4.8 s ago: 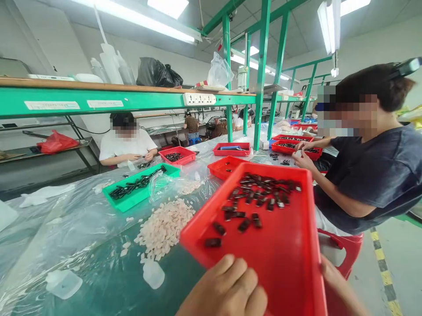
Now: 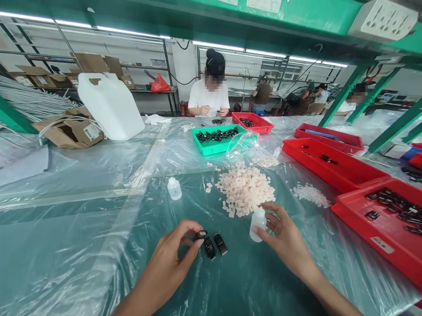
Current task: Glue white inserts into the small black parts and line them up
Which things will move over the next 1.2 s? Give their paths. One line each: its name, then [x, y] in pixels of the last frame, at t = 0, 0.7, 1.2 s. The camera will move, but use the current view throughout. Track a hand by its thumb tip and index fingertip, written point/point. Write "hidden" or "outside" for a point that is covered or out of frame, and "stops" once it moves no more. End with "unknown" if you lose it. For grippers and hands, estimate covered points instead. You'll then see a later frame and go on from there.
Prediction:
small translucent glue bottle: [258, 226] [234, 224] [236, 237]
left hand: [201, 237]/[201, 237] [201, 229]/[205, 222] [205, 235]/[210, 228]
right hand: [254, 223]/[261, 209] [231, 235]/[226, 218] [236, 242]/[231, 222]

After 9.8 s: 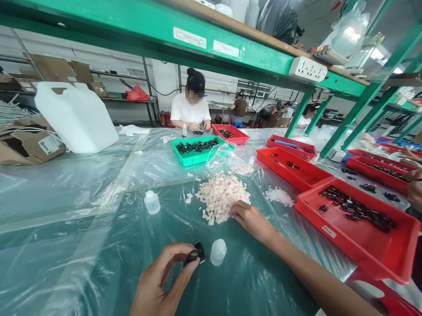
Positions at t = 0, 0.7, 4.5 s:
right hand: [229, 219]/[229, 214] [232, 218]/[233, 216] [239, 227]/[239, 232]

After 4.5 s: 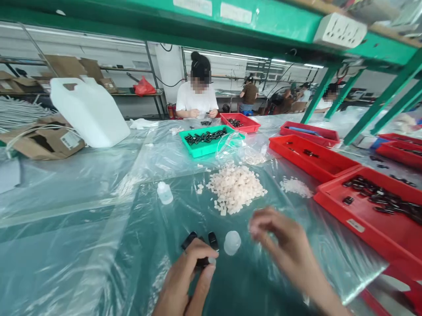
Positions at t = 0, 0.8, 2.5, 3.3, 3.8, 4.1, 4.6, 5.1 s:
small translucent glue bottle: [232, 243] [232, 243] [232, 243] [232, 243] [232, 243] [232, 243] [232, 243] [219, 223]
small black plastic part: hidden [203, 268] [249, 250] hidden hidden hidden hidden hidden
right hand: [254, 219]/[254, 224] [223, 264]/[215, 263] [264, 242]/[260, 239] [287, 218]/[281, 214] [282, 201]/[284, 199] [270, 218]/[264, 217] [238, 217]/[230, 220] [217, 238]/[208, 218]

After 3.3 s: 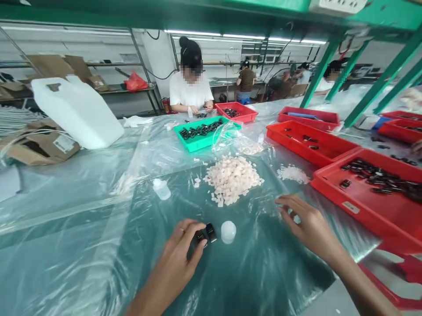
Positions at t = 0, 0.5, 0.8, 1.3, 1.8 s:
small translucent glue bottle: [228, 232] [228, 232] [228, 232] [228, 232] [212, 217]
small black plastic part: [188, 230] [189, 228] [188, 231] [183, 231] [178, 230]
left hand: [199, 237]/[206, 230] [194, 234]/[190, 229] [182, 233]/[185, 236] [180, 230]/[186, 231] [181, 225]/[177, 236]
right hand: [281, 207]/[275, 204] [278, 190]/[279, 188] [264, 208]/[258, 208] [232, 209]/[224, 213] [208, 232]/[199, 213]

